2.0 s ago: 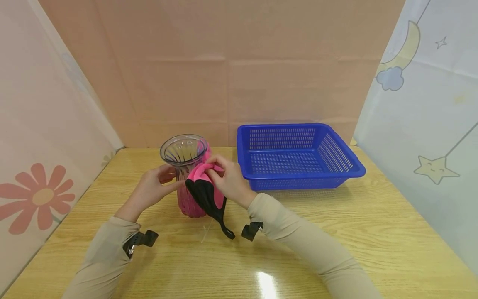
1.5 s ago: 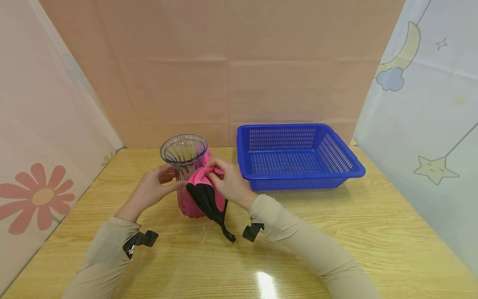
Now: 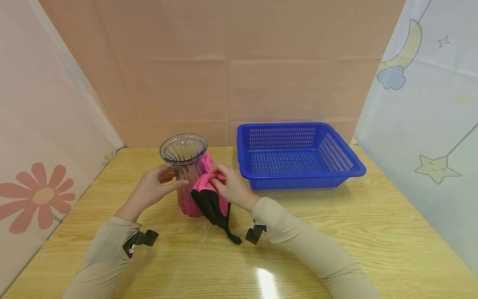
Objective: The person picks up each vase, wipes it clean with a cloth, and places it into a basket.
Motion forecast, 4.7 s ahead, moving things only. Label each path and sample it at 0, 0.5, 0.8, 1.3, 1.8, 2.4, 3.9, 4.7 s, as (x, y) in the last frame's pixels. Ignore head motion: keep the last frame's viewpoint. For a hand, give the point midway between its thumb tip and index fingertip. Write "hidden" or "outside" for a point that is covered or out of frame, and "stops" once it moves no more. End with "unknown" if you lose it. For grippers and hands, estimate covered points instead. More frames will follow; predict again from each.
pink and black cloth: (211, 194) (210, 194) (210, 192) (208, 187) (206, 182) (207, 177) (209, 174) (207, 182)
right hand: (212, 180) (211, 179) (211, 178) (209, 173) (208, 167) (211, 163) (213, 160) (208, 167)

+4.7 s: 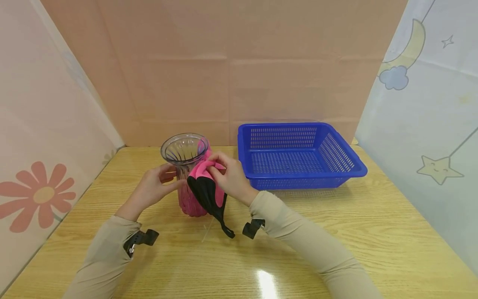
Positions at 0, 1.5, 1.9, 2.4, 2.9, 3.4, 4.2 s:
pink and black cloth: (208, 182) (211, 193) (212, 195) (213, 198) (215, 199) (215, 199) (207, 181)
right hand: (209, 167) (212, 179) (213, 181) (213, 184) (215, 186) (215, 186) (210, 167)

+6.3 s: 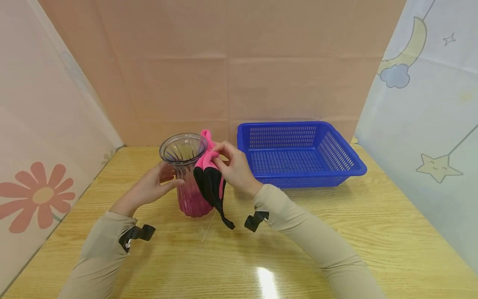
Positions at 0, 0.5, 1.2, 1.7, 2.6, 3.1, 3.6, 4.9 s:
pink and black cloth: (210, 172) (209, 178) (209, 183) (211, 188) (213, 193) (213, 193) (211, 188) (212, 170)
right hand: (214, 157) (210, 163) (208, 168) (210, 174) (214, 179) (214, 179) (212, 174) (217, 155)

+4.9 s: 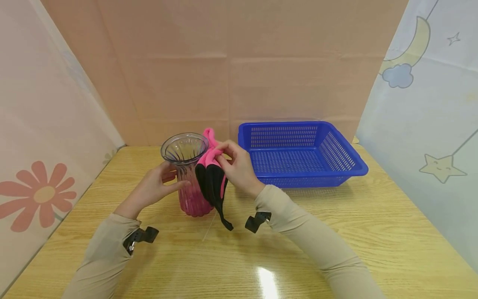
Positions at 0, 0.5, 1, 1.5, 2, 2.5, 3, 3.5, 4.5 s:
pink and black cloth: (211, 169) (211, 171) (210, 178) (211, 184) (213, 188) (214, 190) (214, 191) (212, 189) (210, 177)
right hand: (216, 155) (215, 156) (211, 163) (210, 169) (212, 174) (214, 177) (215, 177) (213, 175) (212, 162)

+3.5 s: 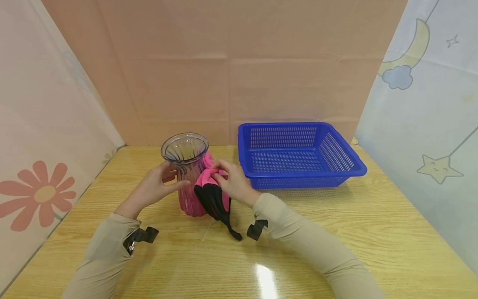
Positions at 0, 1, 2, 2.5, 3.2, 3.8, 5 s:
pink and black cloth: (212, 189) (210, 177) (212, 164) (211, 165) (211, 170) (210, 178) (213, 191)
right hand: (213, 175) (212, 162) (218, 148) (218, 150) (215, 156) (211, 163) (214, 178)

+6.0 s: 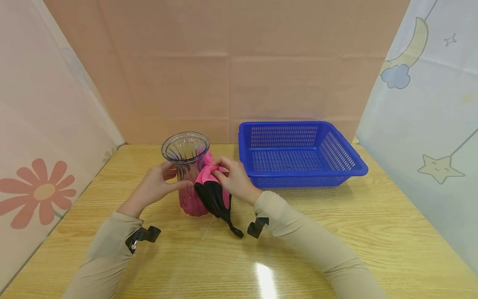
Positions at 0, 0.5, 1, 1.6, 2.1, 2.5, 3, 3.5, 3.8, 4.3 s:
pink and black cloth: (212, 185) (210, 180) (211, 176) (212, 169) (211, 171) (210, 179) (212, 185) stops
right hand: (214, 172) (211, 165) (213, 161) (218, 153) (215, 157) (212, 164) (214, 171) (216, 175) stops

